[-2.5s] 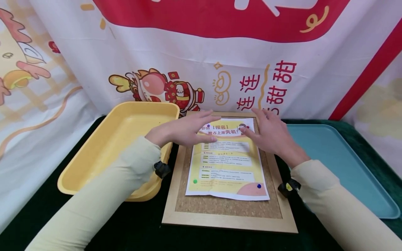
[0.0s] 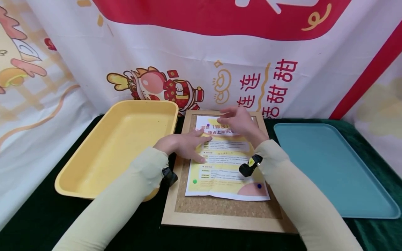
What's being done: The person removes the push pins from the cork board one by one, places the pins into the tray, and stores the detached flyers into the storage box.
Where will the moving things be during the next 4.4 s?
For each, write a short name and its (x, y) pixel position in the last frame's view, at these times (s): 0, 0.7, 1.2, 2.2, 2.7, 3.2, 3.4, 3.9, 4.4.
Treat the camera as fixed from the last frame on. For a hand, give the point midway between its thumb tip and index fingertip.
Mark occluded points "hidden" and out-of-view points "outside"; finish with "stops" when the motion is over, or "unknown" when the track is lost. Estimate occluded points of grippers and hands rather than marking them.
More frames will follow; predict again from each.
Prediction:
right hand: (215, 116) (209, 122) (207, 124) (205, 126) stops

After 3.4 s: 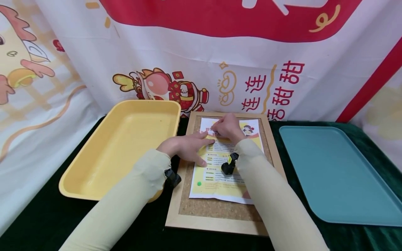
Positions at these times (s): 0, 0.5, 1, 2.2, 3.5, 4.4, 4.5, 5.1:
purple push pin: hidden hidden hidden (218, 129) (242, 123) (256, 117) (256, 117) (259, 116)
right hand: (209, 129) (209, 129) (210, 129) (216, 127) (239, 118) (252, 115) (252, 115) (257, 114)

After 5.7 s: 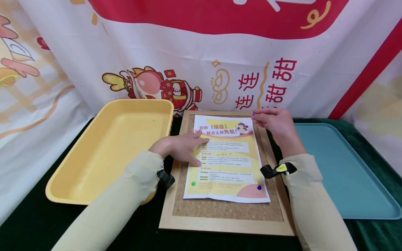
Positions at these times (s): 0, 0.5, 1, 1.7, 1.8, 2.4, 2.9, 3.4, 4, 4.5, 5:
purple push pin: (254, 113) (256, 112) (263, 111) (267, 111) (268, 111) (273, 112) (273, 114) (274, 115) hidden hidden hidden
right hand: (251, 111) (254, 110) (260, 108) (264, 108) (264, 108) (270, 109) (269, 110) (271, 111) (279, 113) (283, 123) (283, 126)

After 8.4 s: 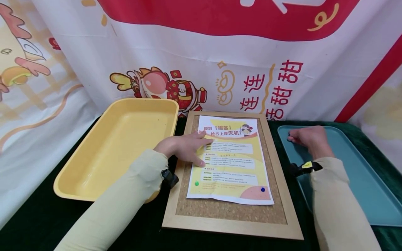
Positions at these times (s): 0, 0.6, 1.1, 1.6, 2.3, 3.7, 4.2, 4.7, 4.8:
right hand: (288, 131) (289, 130) (290, 129) (280, 122) (261, 121) (249, 130) stops

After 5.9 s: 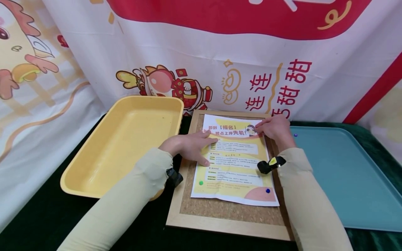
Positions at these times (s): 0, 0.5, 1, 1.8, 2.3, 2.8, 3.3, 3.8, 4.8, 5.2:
red push pin: (255, 129) (255, 129) (255, 129) (256, 129) (257, 130) (256, 130) (257, 130) (257, 129) (270, 123) (275, 124)
right hand: (252, 128) (252, 128) (252, 128) (252, 129) (255, 129) (254, 130) (254, 130) (255, 130) (267, 121) (272, 122)

